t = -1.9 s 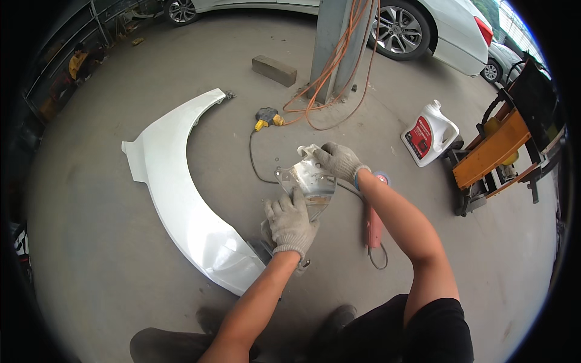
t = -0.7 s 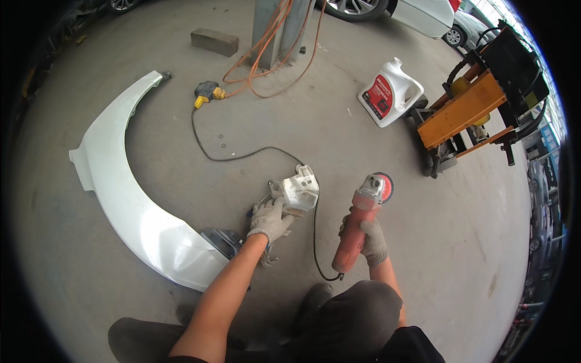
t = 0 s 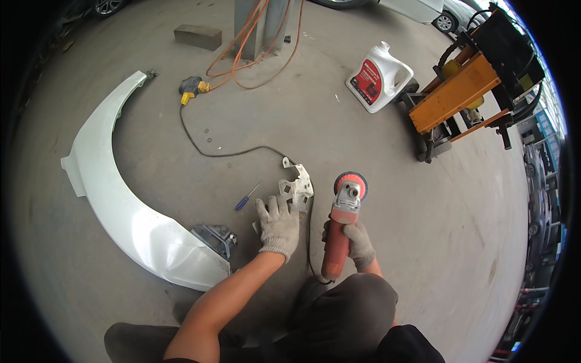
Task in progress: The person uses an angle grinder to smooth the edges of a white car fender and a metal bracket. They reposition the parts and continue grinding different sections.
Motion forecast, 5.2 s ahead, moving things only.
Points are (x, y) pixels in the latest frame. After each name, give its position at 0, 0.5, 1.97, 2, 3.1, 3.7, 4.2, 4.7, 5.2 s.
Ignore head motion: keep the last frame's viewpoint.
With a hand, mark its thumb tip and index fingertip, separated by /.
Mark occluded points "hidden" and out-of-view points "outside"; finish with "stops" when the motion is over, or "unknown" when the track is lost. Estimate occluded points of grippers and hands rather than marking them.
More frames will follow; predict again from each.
red angle grinder: (342, 223) (340, 209) (312, 205) stops
white metal bracket: (292, 198) (286, 210) (280, 214) stops
left hand: (298, 219)/(294, 207) (340, 261)/(324, 242) (275, 213)/(262, 220) (275, 213)/(262, 220) (271, 212)/(262, 216) stops
right hand: (349, 228)/(333, 215) (334, 215)/(337, 205) (300, 214)/(314, 202) (299, 214)/(313, 202) (298, 217)/(312, 208) stops

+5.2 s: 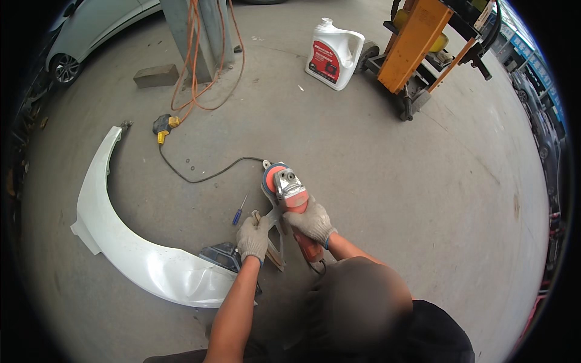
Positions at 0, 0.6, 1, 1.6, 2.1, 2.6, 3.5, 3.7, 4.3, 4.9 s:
red angle grinder: (297, 202) (297, 203) (298, 202) (297, 203) (298, 204) (296, 203) (296, 203) (296, 203) (321, 205) (304, 211)
white metal bracket: (273, 216) (273, 216) (274, 215) (274, 215) (274, 215) (274, 215) (273, 216) (273, 216) (242, 186) (201, 195)
right hand: (289, 215)/(302, 203) (287, 215)/(301, 203) (288, 215)/(302, 202) (288, 215)/(300, 204) (288, 216)/(302, 204) (288, 216)/(302, 204) (288, 217)/(303, 204) (288, 217)/(303, 203) (308, 217)/(323, 199) (295, 225)/(308, 204)

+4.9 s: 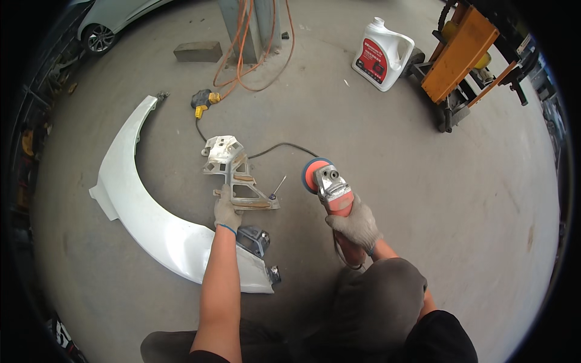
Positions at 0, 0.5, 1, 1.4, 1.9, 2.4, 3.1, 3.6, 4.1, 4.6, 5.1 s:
red angle grinder: (340, 205) (341, 204) (343, 200) (339, 207) (326, 211) stops
white metal bracket: (234, 174) (227, 175) (243, 181) (251, 183) stops
left hand: (220, 183)/(232, 191) (262, 209)/(260, 194) (285, 204)/(273, 196) (292, 213)/(286, 205) (287, 218)/(285, 208) stops
right hand: (329, 217)/(343, 199) (331, 215)/(343, 201) (331, 211)/(345, 198) (330, 217)/(343, 202) (319, 223)/(331, 209) stops

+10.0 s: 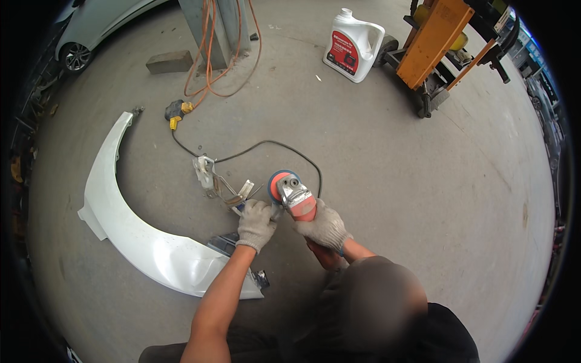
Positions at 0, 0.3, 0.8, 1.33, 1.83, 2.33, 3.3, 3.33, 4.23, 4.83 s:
red angle grinder: (304, 211) (305, 212) (306, 211) (311, 208) (307, 210) (322, 202) (335, 170) (335, 162) (157, 124) (161, 124)
white metal bracket: (229, 191) (229, 192) (229, 192) (231, 191) (230, 191) (235, 192) (220, 155) (214, 147) (122, 124) (122, 121)
left hand: (271, 222)/(268, 213) (270, 221)/(268, 214) (271, 222)/(268, 212) (274, 221)/(270, 211) (274, 222)/(271, 211) (289, 227)/(292, 220) (208, 157)/(212, 155) (204, 150)/(208, 148) (115, 132)/(118, 130) (121, 128)/(125, 126)
right hand: (297, 224)/(311, 210) (298, 225)/(313, 211) (298, 224)/(312, 210) (302, 219)/(316, 207) (300, 223)/(313, 207) (318, 212)/(334, 198) (320, 184)/(334, 168) (318, 177)/(333, 160) (143, 143)/(172, 112) (145, 140)/(172, 113)

